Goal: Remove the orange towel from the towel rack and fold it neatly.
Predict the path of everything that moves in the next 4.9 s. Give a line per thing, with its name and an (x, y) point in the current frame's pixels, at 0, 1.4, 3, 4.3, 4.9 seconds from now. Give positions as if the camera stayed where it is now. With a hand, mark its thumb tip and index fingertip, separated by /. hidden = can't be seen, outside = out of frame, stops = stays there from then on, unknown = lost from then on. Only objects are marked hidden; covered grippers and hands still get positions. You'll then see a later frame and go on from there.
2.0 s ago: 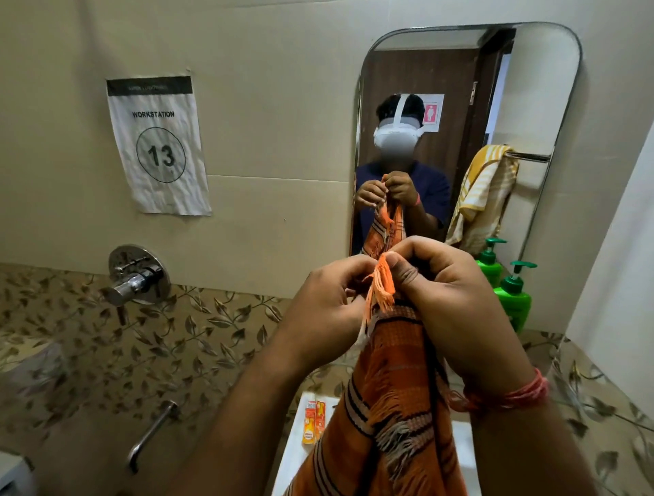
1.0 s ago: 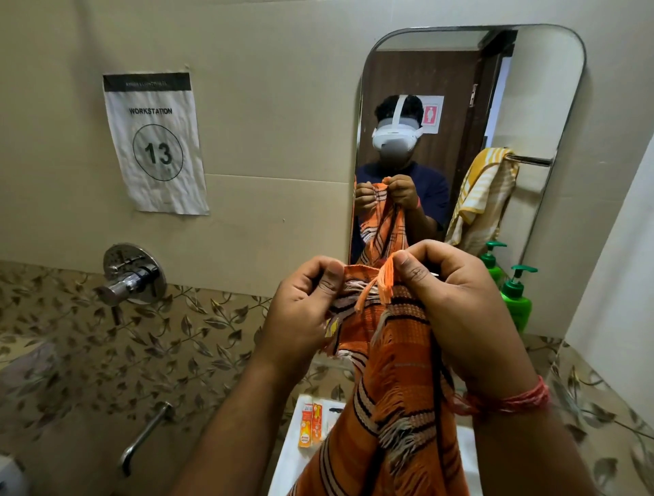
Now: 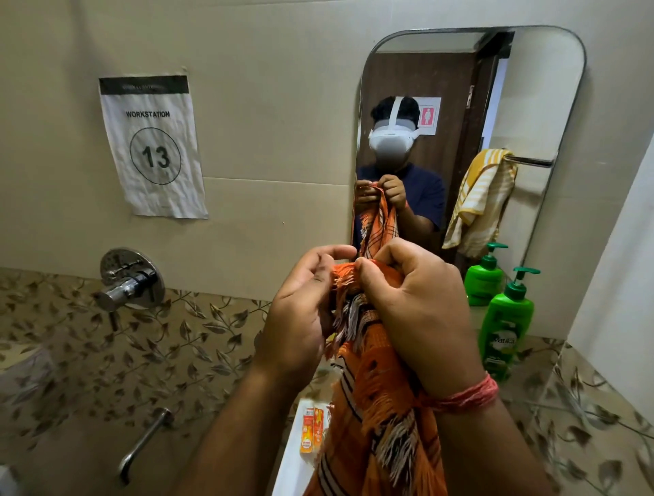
orange plaid towel: (376, 404) (288, 404) outside outside outside
left hand: (329, 259)/(352, 251) (276, 238)/(301, 219) (179, 287)/(197, 265) (166, 289)/(178, 321) (201, 347)/(256, 357)
right hand: (358, 256)/(365, 274) (289, 306)/(284, 317) (156, 365)/(155, 402) (227, 387)/(194, 420) (218, 366)/(189, 373)

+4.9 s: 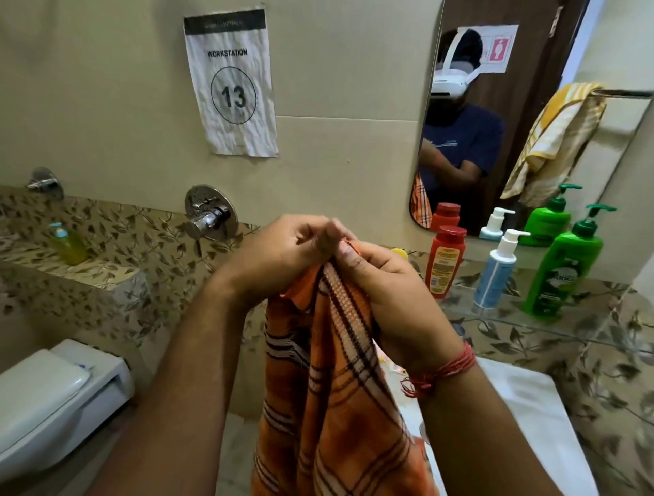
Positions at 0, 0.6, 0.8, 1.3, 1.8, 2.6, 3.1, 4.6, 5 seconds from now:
orange plaid towel: (332, 394) (327, 389) (332, 370) (356, 389) (397, 403) (363, 354) (365, 344) (347, 369) (358, 363)
left hand: (341, 215)/(357, 247) (342, 247)/(333, 253) (295, 193)/(298, 197) (335, 194)/(338, 194) (397, 306)/(393, 302) (307, 199)/(308, 205) (289, 200)/(291, 207) (341, 247)/(346, 223) (356, 242)/(361, 215)
right hand: (336, 245)/(311, 251) (355, 279)/(336, 288) (359, 311)/(344, 322) (349, 307)/(374, 334) (370, 324)/(378, 321) (441, 307)/(427, 321) (474, 284)/(457, 303) (360, 260)/(356, 256) (365, 256)/(363, 250)

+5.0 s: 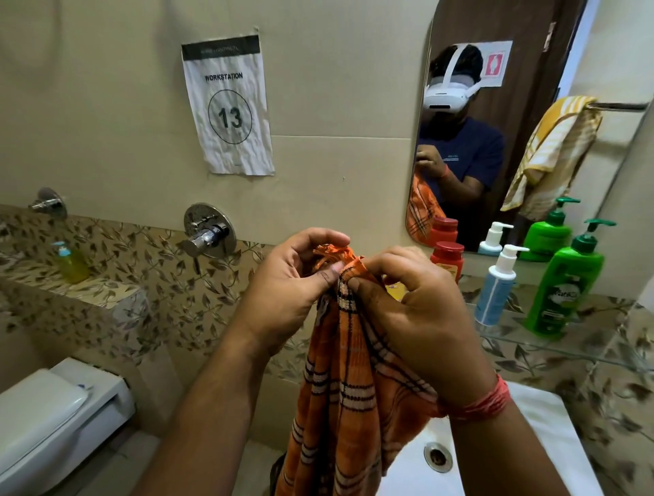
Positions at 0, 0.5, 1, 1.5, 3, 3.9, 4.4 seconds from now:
orange plaid towel: (345, 394) (349, 402) (335, 394) (301, 377) (306, 361) (309, 332) (320, 331)
left hand: (343, 265)/(348, 239) (343, 275)/(358, 261) (320, 253)/(329, 253) (278, 208)/(282, 200) (270, 210)/(269, 198) (238, 208)/(234, 197) (221, 221)/(221, 207)
right hand: (351, 281)/(350, 275) (341, 277)/(344, 269) (339, 297)/(354, 283) (328, 374)/(326, 367) (360, 290)/(366, 285) (401, 314)/(400, 331) (419, 311)/(416, 300)

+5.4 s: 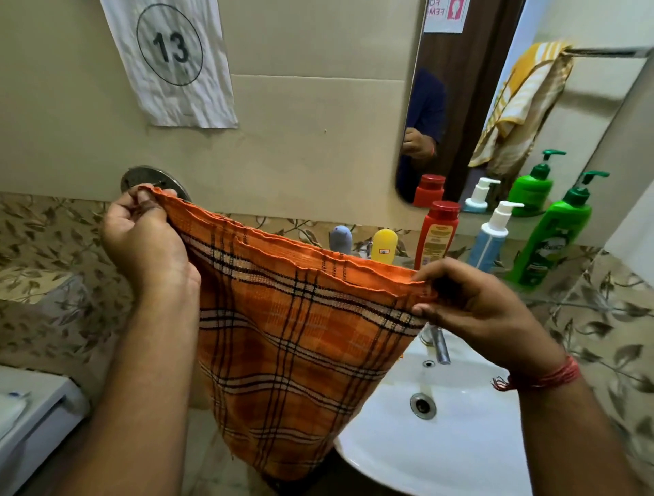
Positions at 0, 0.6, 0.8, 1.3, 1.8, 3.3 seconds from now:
orange plaid towel: (286, 343) (380, 426) (444, 490) outside outside (548, 458)
left hand: (150, 200)/(148, 189) (178, 216)/(172, 195) (221, 249)/(215, 226) (317, 292)/(331, 292) (332, 275)/(344, 277) (313, 197)/(313, 200)
right hand: (420, 308)/(412, 285) (554, 339)/(553, 301) (652, 374)/(653, 350) outside outside outside

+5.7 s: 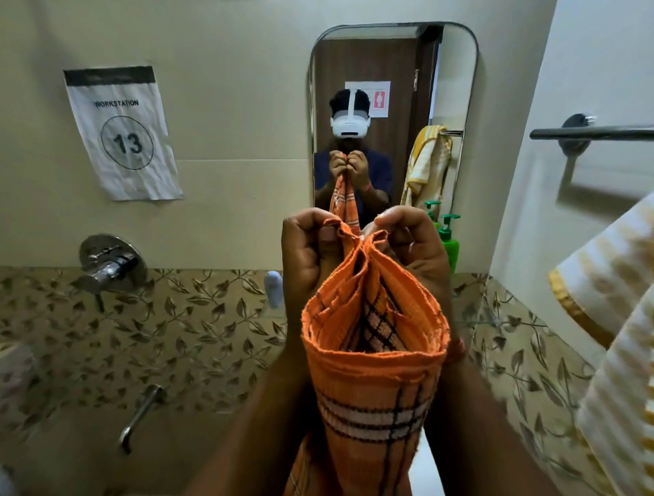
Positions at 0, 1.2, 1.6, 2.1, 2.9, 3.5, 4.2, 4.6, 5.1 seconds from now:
orange plaid towel: (370, 399) (350, 365) (352, 346) (355, 347) (368, 377) (375, 433) (381, 359) (388, 405) (372, 345)
left hand: (330, 225)/(337, 226) (314, 231)/(318, 218) (288, 212)/(295, 211) (281, 202)/(282, 199) (340, 352)/(346, 324) (312, 336)/(358, 333) (368, 260)/(361, 244) (364, 303)/(340, 263) (358, 268)/(344, 236)
right hand: (366, 234)/(375, 217) (397, 333)/(373, 307) (411, 262)/(413, 250) (404, 212)/(418, 194) (426, 231)/(438, 212) (411, 331)/(413, 303) (435, 306)/(431, 277) (436, 286)/(440, 273) (431, 296)/(444, 261)

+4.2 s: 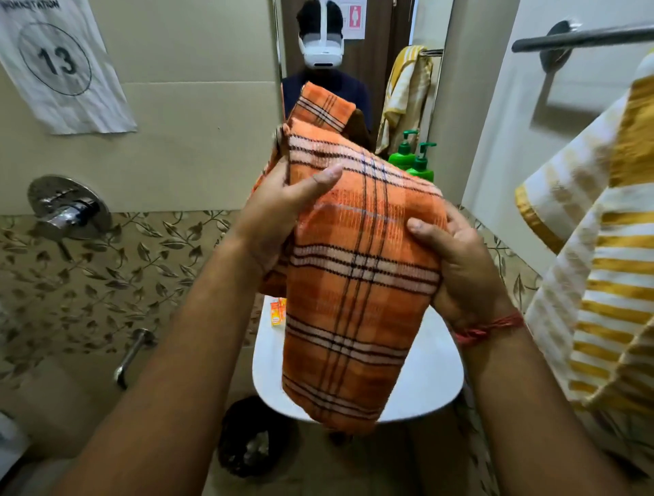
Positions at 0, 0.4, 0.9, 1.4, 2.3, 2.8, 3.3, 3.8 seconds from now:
orange plaid towel: (356, 276) (363, 317) (347, 266) (345, 264) (342, 249) (338, 257) (335, 228) (413, 193)
left hand: (341, 177)/(334, 164) (338, 224)/(314, 189) (332, 191)/(317, 157) (309, 188)/(297, 169) (308, 190)/(308, 172) (293, 186)/(295, 148) (300, 148)/(307, 133) (390, 110)/(387, 82)
right hand: (407, 223)/(404, 197) (409, 206)/(413, 195) (404, 214)/(418, 184) (386, 201)/(411, 158) (401, 192)/(416, 144) (400, 190)/(393, 178) (389, 145)/(389, 135) (487, 97)/(486, 84)

